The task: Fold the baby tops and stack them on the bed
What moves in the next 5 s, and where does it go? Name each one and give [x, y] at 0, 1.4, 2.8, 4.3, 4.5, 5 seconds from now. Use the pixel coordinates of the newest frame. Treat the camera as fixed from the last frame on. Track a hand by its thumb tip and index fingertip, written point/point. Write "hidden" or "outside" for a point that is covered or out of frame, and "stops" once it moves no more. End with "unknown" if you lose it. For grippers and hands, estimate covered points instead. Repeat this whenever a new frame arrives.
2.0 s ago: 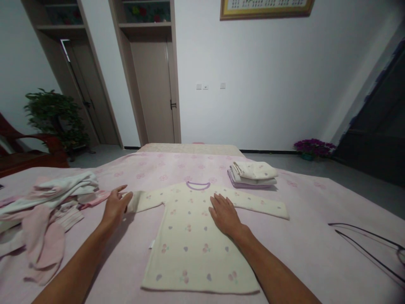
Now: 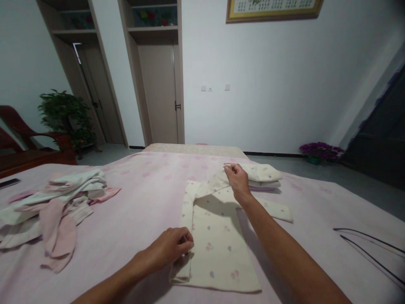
cream patterned baby top with purple collar: [212, 230] [213, 220] [212, 223] [214, 229] stops
left hand: [191, 244]/[191, 248] [189, 192]/[190, 186] [197, 208]/[194, 196] [202, 258]/[208, 230] [202, 258]/[209, 231] [204, 237]/[209, 225]
right hand: [225, 167]/[225, 166] [191, 244]/[188, 244] [193, 259]/[189, 258] [254, 195]/[252, 189] [278, 202]/[279, 196] [282, 203]/[284, 203]

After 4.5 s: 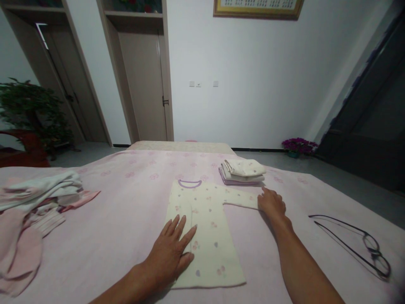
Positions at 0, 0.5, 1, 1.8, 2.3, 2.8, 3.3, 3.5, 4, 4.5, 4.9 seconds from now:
cream patterned baby top with purple collar: [201, 226] [201, 227] [198, 230] [196, 229] [190, 228] [188, 229] [189, 215] [190, 215] [190, 220] [189, 219] [190, 214]
left hand: [189, 256]/[196, 229] [189, 236]/[195, 223] [188, 194]/[191, 196] [173, 195]/[176, 191] [160, 185]/[163, 182] [167, 188]/[171, 182] [203, 232]/[212, 221] [205, 239]/[217, 227] [212, 248]/[217, 248] [213, 242]/[217, 241] [208, 244]/[203, 217]
right hand: [262, 195]/[263, 189] [265, 195]/[267, 195] [217, 186]/[214, 183] [217, 217]/[214, 208] [207, 221]/[204, 213] [216, 270]/[202, 266] [209, 189]/[207, 185] unknown

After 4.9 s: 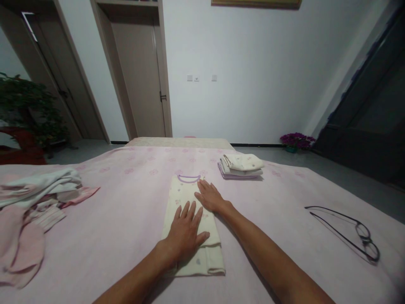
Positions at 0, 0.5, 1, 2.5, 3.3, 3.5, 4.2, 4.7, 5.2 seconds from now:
cream patterned baby top with purple collar: [190, 207] [189, 218] [188, 215] [189, 217] stops
left hand: [207, 235]/[202, 210] [177, 231]/[184, 232] [183, 242]/[186, 244] [181, 197]/[179, 185] [162, 224]/[170, 223] [158, 232]/[169, 229] [163, 230]/[169, 231] [166, 232]/[173, 228] [164, 237]/[173, 235]
right hand: [195, 194]/[197, 183] [198, 213]/[194, 201] [194, 230]/[193, 210] [200, 223]/[195, 210] [219, 212]/[210, 210] [220, 216]/[207, 215] [211, 224]/[201, 221] [210, 230]/[200, 218] [209, 235]/[199, 226]

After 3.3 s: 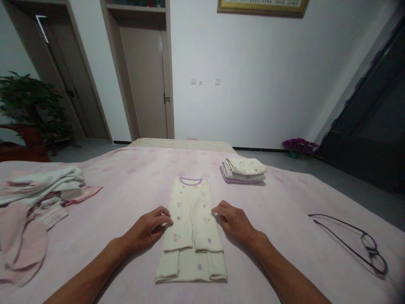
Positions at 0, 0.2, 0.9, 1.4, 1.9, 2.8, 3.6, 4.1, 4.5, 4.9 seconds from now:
cream patterned baby top with purple collar: [191, 221] [191, 221] [191, 220] [190, 221] [190, 222] [191, 204] [191, 204] [191, 203] [190, 202] [186, 201]
left hand: [164, 227]/[172, 226] [160, 235]/[171, 232] [165, 233]/[171, 234] [168, 235]/[175, 231] [166, 240]/[175, 238] [173, 203]/[171, 211] [166, 214]/[175, 203] [169, 219]/[176, 204] [170, 212]/[175, 203] [165, 204]/[168, 207]
right hand: [221, 217]/[212, 214] [223, 220]/[209, 219] [213, 229]/[204, 226] [212, 235]/[202, 222] [211, 240]/[201, 230] [214, 205]/[211, 198] [217, 210]/[210, 204] [218, 218]/[210, 203] [214, 222]/[210, 204] [212, 225]/[205, 205]

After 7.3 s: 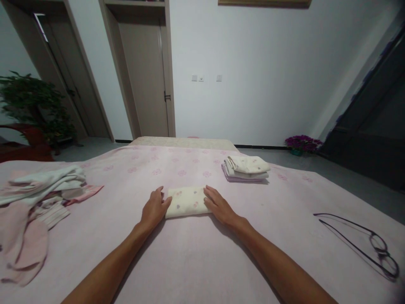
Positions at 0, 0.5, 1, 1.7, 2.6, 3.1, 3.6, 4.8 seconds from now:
cream patterned baby top with purple collar: [187, 202] [190, 201] [192, 203] [192, 207] [189, 206] [229, 175] [251, 158] [251, 160]
left hand: [169, 196]/[164, 188] [173, 196]/[170, 196] [170, 206]/[175, 203] [179, 219]/[184, 211] [174, 215]/[177, 203] [172, 205]/[174, 194] [174, 208]/[179, 200] [175, 209]/[180, 208]
right hand: [206, 200]/[203, 190] [208, 197]/[208, 183] [215, 203]/[205, 197] [213, 209]/[207, 210] [199, 211]/[191, 202] unknown

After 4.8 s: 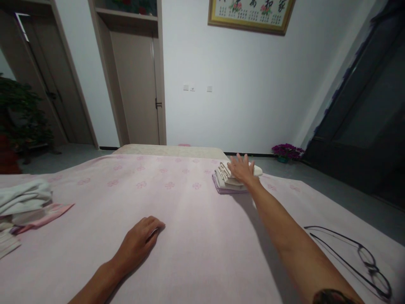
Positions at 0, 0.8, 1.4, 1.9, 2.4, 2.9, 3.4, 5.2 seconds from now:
white baby top with pink sleeves: [16, 199] [16, 199] outside outside [121, 252] [141, 233] [141, 235] [153, 246]
left hand: [158, 232]/[164, 229] [155, 231]/[161, 230] [36, 206]/[36, 195] outside [155, 221]/[162, 218] [143, 222]/[147, 218] [148, 229]/[149, 228] [162, 243]/[167, 238]
right hand: [229, 164]/[231, 159] [206, 218]/[206, 206] [206, 224]/[204, 212] [206, 223]/[205, 212] [207, 223]/[205, 213] stops

